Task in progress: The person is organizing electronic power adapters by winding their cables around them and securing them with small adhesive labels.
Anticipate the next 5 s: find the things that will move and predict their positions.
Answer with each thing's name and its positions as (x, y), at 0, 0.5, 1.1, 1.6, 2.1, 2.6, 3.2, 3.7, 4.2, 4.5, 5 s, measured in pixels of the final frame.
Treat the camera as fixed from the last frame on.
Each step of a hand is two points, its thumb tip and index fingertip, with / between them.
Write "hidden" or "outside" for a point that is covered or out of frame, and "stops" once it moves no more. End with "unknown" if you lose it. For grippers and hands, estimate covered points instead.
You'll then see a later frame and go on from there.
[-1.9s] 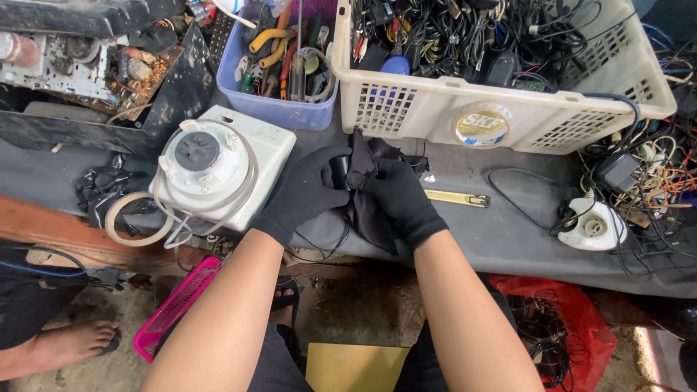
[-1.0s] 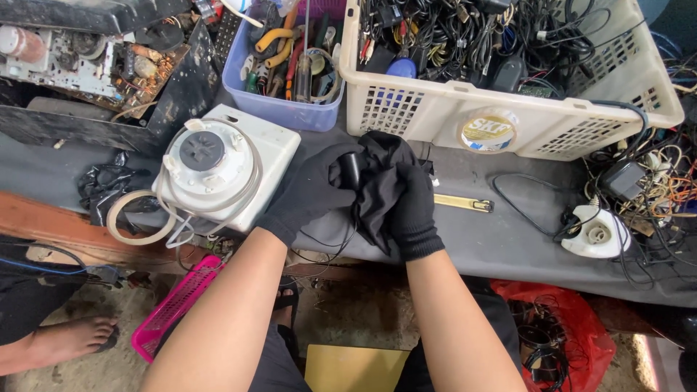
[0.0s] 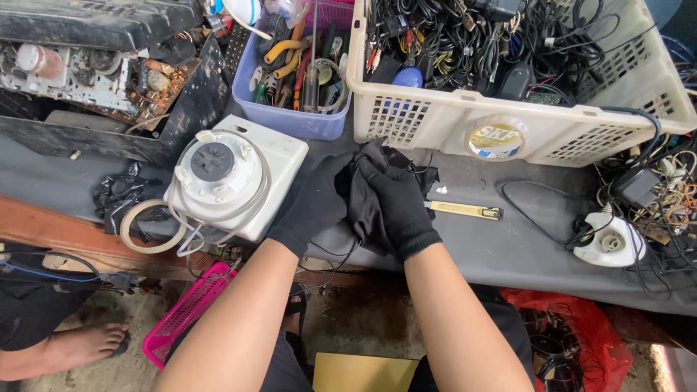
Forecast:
black power adapter with thin cable: hidden hidden (356, 173) (360, 172) (361, 177) (373, 170) hidden hidden hidden hidden (355, 174)
black wiping cloth: (368, 194) (371, 199) (389, 193) (392, 176) (392, 175) (401, 170) (388, 181) (385, 180) (390, 183) (390, 176) (393, 186)
left hand: (361, 194)/(359, 151) (353, 186)/(356, 155) (364, 187)/(362, 142) (369, 185)/(362, 143) (358, 192)/(358, 144) (364, 169)/(352, 138) (348, 156)/(342, 152) (352, 159)/(346, 157) (355, 164)/(350, 164) (355, 160)/(348, 159) (351, 157)/(350, 160)
right hand: (354, 165)/(353, 169) (363, 161)/(360, 163) (400, 152)/(390, 150) (359, 180)/(366, 178) (351, 181)/(361, 185) (375, 158)/(386, 151) (345, 206)/(345, 198) (353, 218)/(355, 203) (355, 222)/(353, 203) (348, 211)/(350, 185) (355, 226)/(356, 202)

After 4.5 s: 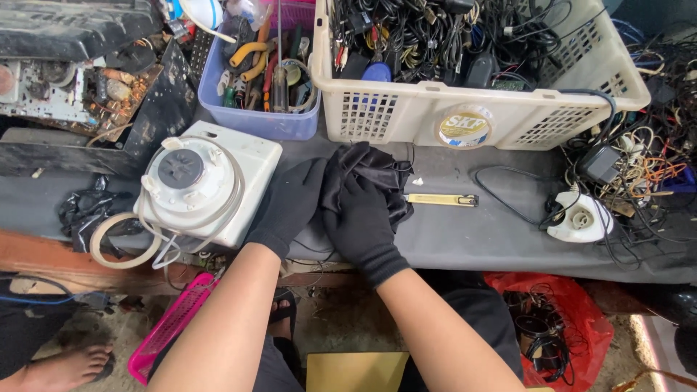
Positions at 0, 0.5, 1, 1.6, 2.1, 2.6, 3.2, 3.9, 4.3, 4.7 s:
black power adapter with thin cable: hidden (330, 171) (330, 173) (356, 165) (345, 169) (335, 163) (334, 162) (342, 167) (335, 159) (325, 147)
black wiping cloth: (365, 171) (368, 181) (362, 169) (378, 169) (373, 172) (371, 170) (367, 172) (368, 181) (367, 189) (361, 190)
left hand: (330, 158)/(323, 157) (323, 154)/(324, 158) (331, 155)/(331, 148) (353, 167)/(350, 147) (335, 155)/(330, 151) (340, 164)/(334, 157) (352, 162)/(332, 144) (351, 173)/(341, 147) (347, 162)/(334, 140) (328, 142)/(317, 128)
right hand: (325, 209)/(326, 183) (333, 223)/(333, 199) (346, 178)/(349, 163) (343, 180)/(356, 169) (339, 190)/(352, 181) (353, 175)/(357, 176) (346, 188)/(354, 183) (357, 193)/(355, 179) (372, 166)/(355, 148) (380, 178)/(362, 152)

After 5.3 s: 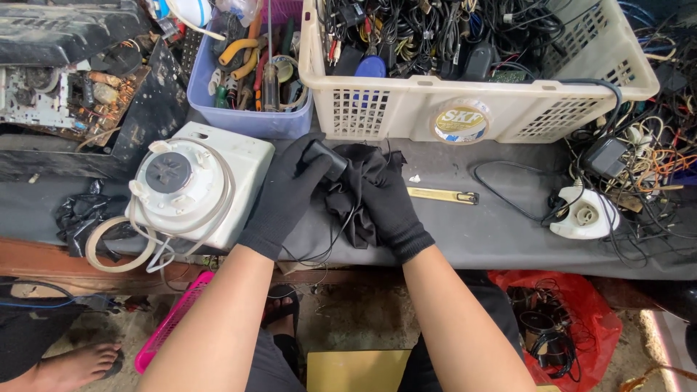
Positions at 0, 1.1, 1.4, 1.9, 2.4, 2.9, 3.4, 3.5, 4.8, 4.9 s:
black power adapter with thin cable: (325, 159) (331, 166) (326, 168) (334, 168) (320, 182) (324, 169) (328, 169) (330, 169) (319, 162) (317, 169)
left hand: (329, 156)/(321, 136) (337, 163)/(332, 155) (336, 153)/(328, 157) (336, 169)/(330, 160) (317, 156)/(313, 189) (325, 164)/(320, 155) (330, 169)/(326, 155) (334, 172)/(330, 156) (348, 172)/(338, 154) (348, 174)/(340, 150)
right hand: (335, 168)/(333, 178) (354, 178)/(339, 183) (344, 184)/(343, 198) (358, 181)/(351, 186) (337, 196)/(350, 201) (349, 183)/(346, 195) (343, 178)/(341, 180) (339, 172)/(336, 173) (353, 178)/(344, 170) (354, 174)/(343, 165)

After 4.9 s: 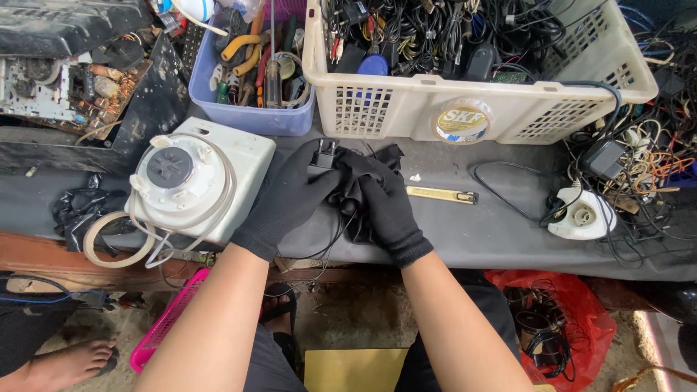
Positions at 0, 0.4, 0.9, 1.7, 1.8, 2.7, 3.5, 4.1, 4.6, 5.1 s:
black power adapter with thin cable: (320, 166) (324, 166) (329, 161) (337, 170) (336, 170) (337, 176) (330, 179) (330, 177) (330, 178) (333, 183)
left hand: (352, 171)/(344, 146) (347, 183)/(335, 132) (341, 163)/(332, 131) (350, 170)/(351, 146) (347, 174)/(346, 147) (342, 181)/(351, 151) (341, 192)/(339, 155) (340, 193)/(336, 146) (334, 200)/(334, 145) (340, 202)/(353, 153)
right hand: (358, 171)/(347, 161) (350, 175)/(345, 175) (374, 153)/(360, 162) (352, 171)/(356, 163) (350, 177)/(355, 169) (352, 176)/(351, 176) (360, 167)/(354, 166) (339, 180)/(341, 176) (343, 189)/(352, 192) (353, 184)/(362, 191)

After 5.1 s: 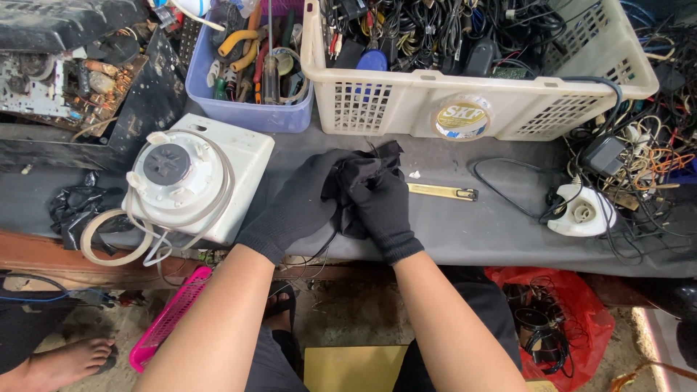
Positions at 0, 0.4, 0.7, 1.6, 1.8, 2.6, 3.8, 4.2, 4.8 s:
black power adapter with thin cable: (331, 181) (327, 177) (328, 181) (328, 165) (328, 169) (329, 170) (329, 172) (328, 167) (332, 170)
left hand: (338, 200)/(351, 150) (342, 191)/(348, 142) (340, 195)/(344, 153) (354, 185)/(345, 138) (357, 186)/(344, 141) (366, 191)/(343, 145) (339, 193)/(330, 132) (338, 187)/(325, 133) (340, 186)/(335, 136)
right hand: (351, 182)/(360, 188) (336, 190)/(352, 194) (355, 175)/(357, 190) (354, 167)/(349, 172) (341, 174)/(350, 186) (350, 164)/(354, 171) (353, 163)/(352, 166) (350, 179)/(353, 185) (342, 169)/(361, 170)

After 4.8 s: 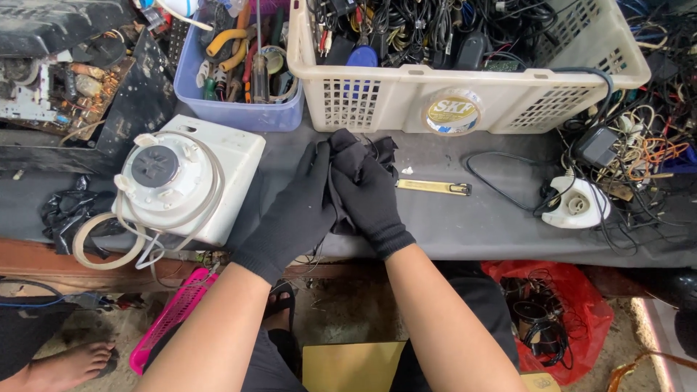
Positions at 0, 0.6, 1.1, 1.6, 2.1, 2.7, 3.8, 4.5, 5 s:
black power adapter with thin cable: (318, 168) (323, 173) (323, 173) (323, 173) (323, 173) (323, 173) (316, 163) (304, 161) (369, 181)
black wiping cloth: (348, 166) (344, 172) (344, 172) (343, 172) (344, 173) (338, 173) (352, 178) (354, 191) (372, 214)
left hand: (329, 184)/(322, 134) (111, 355)/(128, 353) (110, 344)/(126, 339) (106, 338)/(120, 329) (108, 332)/(118, 318) (91, 313)/(98, 293) (324, 180)/(313, 135) (322, 170)/(301, 122) (367, 204)/(382, 163)
right hand: (331, 167)/(350, 167) (338, 169)/(339, 174) (337, 171)/(341, 176) (335, 172)/(343, 178) (332, 174)/(341, 180) (330, 177)/(341, 183) (361, 158)/(357, 153) (361, 179)/(378, 167) (385, 196)/(391, 126)

